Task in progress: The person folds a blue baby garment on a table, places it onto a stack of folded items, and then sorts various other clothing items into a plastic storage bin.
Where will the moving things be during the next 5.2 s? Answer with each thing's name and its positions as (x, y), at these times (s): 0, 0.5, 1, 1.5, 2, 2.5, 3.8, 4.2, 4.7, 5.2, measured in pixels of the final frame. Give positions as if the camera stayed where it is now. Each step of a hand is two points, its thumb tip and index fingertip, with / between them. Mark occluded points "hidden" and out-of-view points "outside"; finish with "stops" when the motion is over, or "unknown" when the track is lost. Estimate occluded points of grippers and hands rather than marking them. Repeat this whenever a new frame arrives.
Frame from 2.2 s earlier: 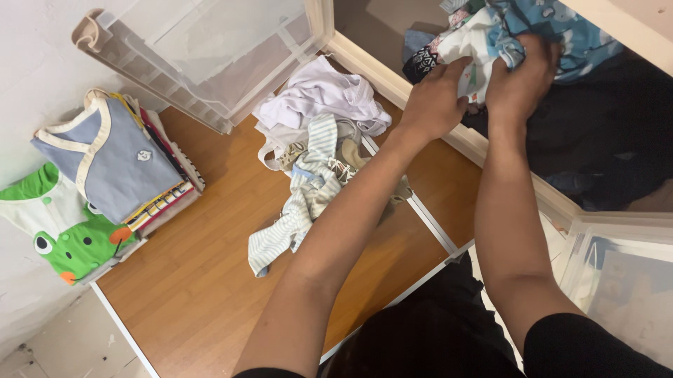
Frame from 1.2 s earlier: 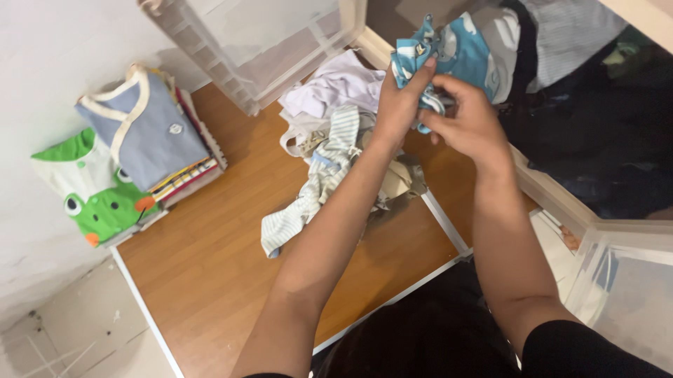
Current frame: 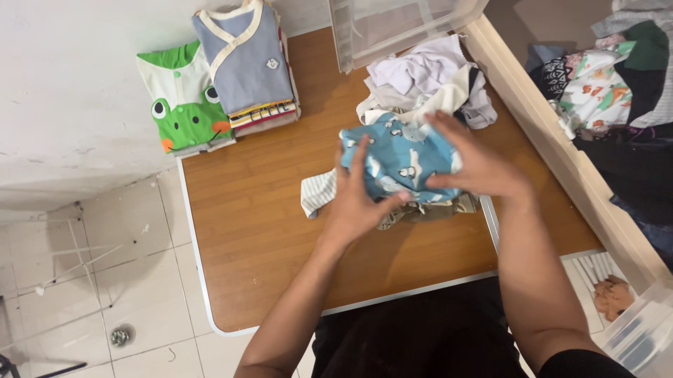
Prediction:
blue patterned baby garment: (403, 158) (412, 143) (421, 105) (415, 101) (414, 98) (413, 100) stops
bundle of striped, green and black clothes: (644, 68) (644, 68) (644, 68) (644, 68) (644, 68) (644, 68) outside outside outside outside
heap of lavender, striped and beige clothes: (410, 110) (417, 151) (419, 148) (424, 142) (423, 137) (422, 138) stops
left hand: (401, 198)/(362, 137) (397, 159)/(384, 135) (412, 114)/(378, 74) (430, 125)/(410, 81) (426, 125)/(408, 84) (417, 124)/(411, 90) (600, 109)/(627, 79) (610, 113)/(628, 90) (618, 95)/(621, 82) (586, 99)/(622, 66)
right hand: (428, 181)/(427, 119) (433, 136)/(430, 104) (461, 112)/(471, 88) (428, 119)/(442, 93) (436, 113)/(441, 92) (438, 111)/(439, 94) (619, 102)/(634, 88) (624, 111)/(662, 93) (599, 111)/(594, 112) (601, 106)/(664, 85)

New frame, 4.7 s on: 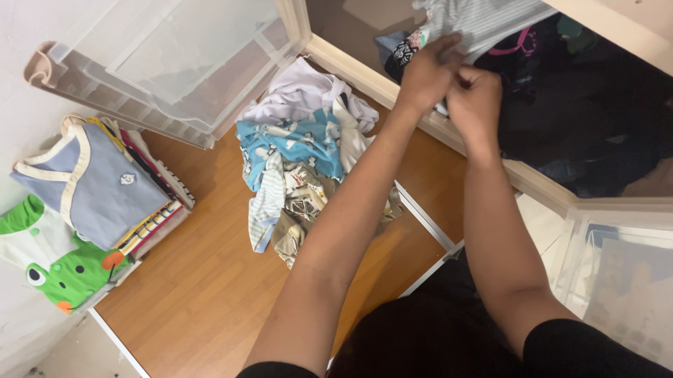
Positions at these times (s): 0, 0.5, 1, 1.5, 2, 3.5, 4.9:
bundle of striped, green and black clothes: (489, 31) (479, 36) (482, 44) (420, 78) (373, 113) (321, 164) (326, 162)
left hand: (460, 47)/(459, 32) (436, 64)/(447, 23) (456, 90)/(444, 34) (387, 100)/(374, 64) (332, 136)/(335, 96) (292, 162)/(269, 144) (300, 151)/(288, 130)
right hand: (451, 72)/(448, 73) (452, 63)/(490, 25) (452, 58)/(454, 44) (405, 89)/(406, 77) (405, 104)/(417, 53) (340, 130)/(315, 108) (313, 131)/(317, 109)

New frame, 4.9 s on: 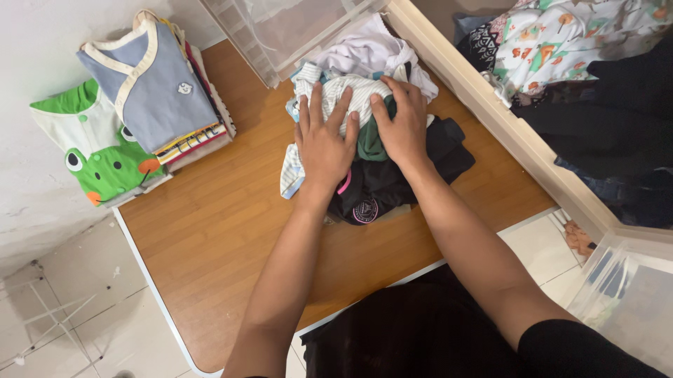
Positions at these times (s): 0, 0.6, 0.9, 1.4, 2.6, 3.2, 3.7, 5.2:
bundle of striped, green and black clothes: (370, 136) (399, 195) stops
white garment with orange and green print: (557, 44) (557, 44) (601, 22) (589, 26) (567, 46) (501, 74) (427, 116) (359, 125)
left hand: (356, 115)/(350, 90) (465, 77)/(478, 50) (530, 69)/(542, 35) (531, 70)/(550, 45) (509, 78)/(505, 41) (417, 85)/(433, 63) (344, 112)/(358, 104) (326, 124)/(310, 102)
right hand: (372, 100)/(383, 79) (496, 52)/(518, 14) (540, 61)/(590, 19) (560, 58)/(573, 48) (511, 65)/(531, 32) (472, 80)/(475, 43) (458, 116)/(479, 51) (401, 105)/(406, 79)

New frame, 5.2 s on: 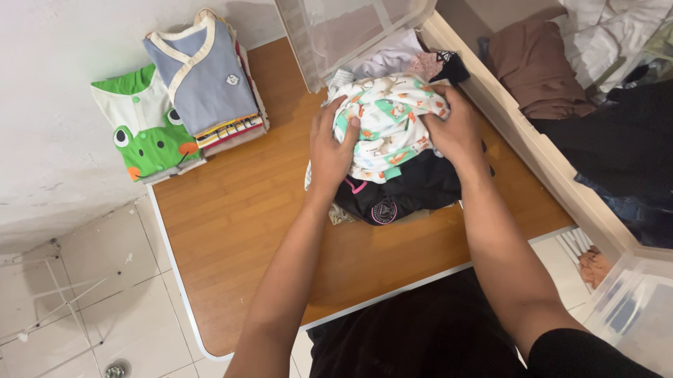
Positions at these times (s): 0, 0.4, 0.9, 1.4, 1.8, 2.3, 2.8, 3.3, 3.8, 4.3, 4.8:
white garment with orange and green print: (387, 124) (369, 128) (357, 140) (356, 139) (354, 136) (348, 139) stops
brown garment: (536, 68) (536, 68) (536, 68) (536, 68) (536, 68) (536, 68) (538, 59) (541, 70) (563, 56) (508, 81) (399, 121)
left hand: (357, 121)/(343, 100) (353, 137)/(330, 104) (341, 152)/(325, 131) (337, 156)/(312, 138) (338, 152)/(355, 123) (420, 100)/(437, 86) (508, 78)/(513, 27) (521, 81)/(517, 69) (540, 40)/(541, 20) (483, 43)/(485, 49) (345, 109)/(326, 89)
right hand: (426, 111)/(432, 88) (392, 139)/(395, 99) (360, 156)/(372, 115) (354, 156)/(371, 114) (358, 154)/(370, 106) (445, 113)/(440, 95) (534, 80)/(550, 52) (537, 95)/(559, 70) (568, 64)/(555, 65) (580, 50)/(550, 62) (513, 62)/(505, 50)

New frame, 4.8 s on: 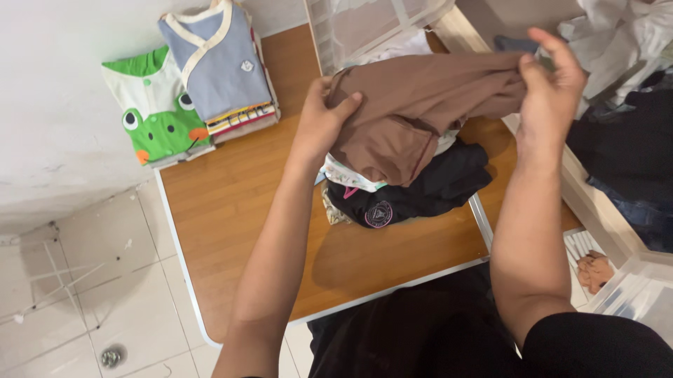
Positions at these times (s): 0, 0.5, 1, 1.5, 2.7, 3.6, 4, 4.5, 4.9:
bundle of striped, green and black clothes: (421, 189) (421, 189) (409, 196) (378, 218) (367, 240) stops
white garment with orange and green print: (347, 173) (347, 173) (322, 113) (301, 121) (274, 143) stops
brown garment: (415, 107) (385, 123) (375, 127) (345, 146) (341, 160) (346, 169) (343, 157) stops
clear plastic cabinet door with beige handle: (368, 26) (368, 26) (368, 26) (368, 26) (368, 26) (441, 49) (547, 56) (575, 52) (552, 9)
heap of lavender, striped and beige clothes: (400, 45) (400, 45) (404, 60) (382, 90) (397, 104) stops
left hand: (360, 92)/(342, 73) (373, 138)/(334, 101) (357, 145)/(328, 113) (314, 160)/(294, 125) (318, 137)/(320, 129) (402, 117)/(396, 76) (499, 109)/(496, 96) (543, 104)/(578, 70) (530, 130)/(554, 75)
right hand: (532, 57)/(524, 45) (414, 107)/(418, 77) (408, 111)/(412, 84) (374, 143)/(381, 111) (376, 159)/(366, 121) (394, 133)/(383, 106) (445, 131)/(435, 109) (505, 124)/(489, 100) (498, 112)/(473, 97)

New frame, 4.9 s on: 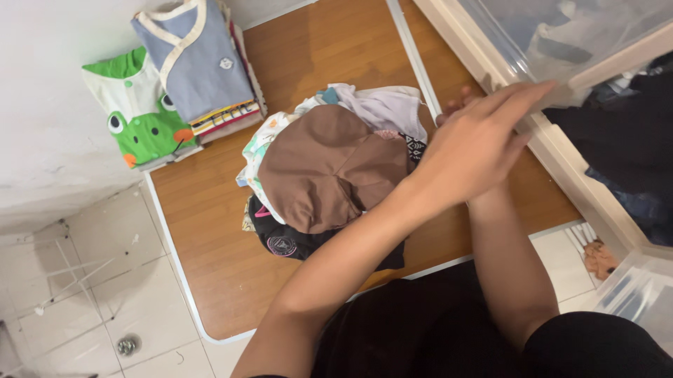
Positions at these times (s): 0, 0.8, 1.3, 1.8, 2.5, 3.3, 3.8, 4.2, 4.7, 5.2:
bundle of striped, green and black clothes: (294, 236) (359, 241) (376, 202) (377, 159) (374, 112) (372, 93) (359, 83) (367, 83) (379, 77) (373, 60)
white garment with orange and green print: (261, 147) (272, 140) (287, 100) (280, 60) (275, 17) outside outside outside outside outside
brown garment: (328, 166) (341, 160) (351, 116) (346, 67) (342, 19) outside outside outside outside outside
heap of lavender, striped and beige clothes: (384, 107) (384, 101) (405, 66) (399, 22) outside outside outside (272, 54) (288, 44) (297, 39)
left hand: (517, 138)/(541, 81) (327, 201)/(284, 176) (342, 158)/(300, 133) (341, 117)/(298, 95) (341, 73)/(297, 49) (339, 54)/(295, 26) (338, 47)/(291, 20) (348, 33)/(300, 14) (368, 49)/(311, 17) (509, 97)/(516, 67)
right hand: (488, 112)/(463, 95) (385, 166)/(378, 116) (376, 125)/(386, 82) (370, 73)/(381, 34) (383, 11)/outside outside (356, 42)/outside (358, 18)/outside (381, 6)/outside (544, 139)/(521, 139)

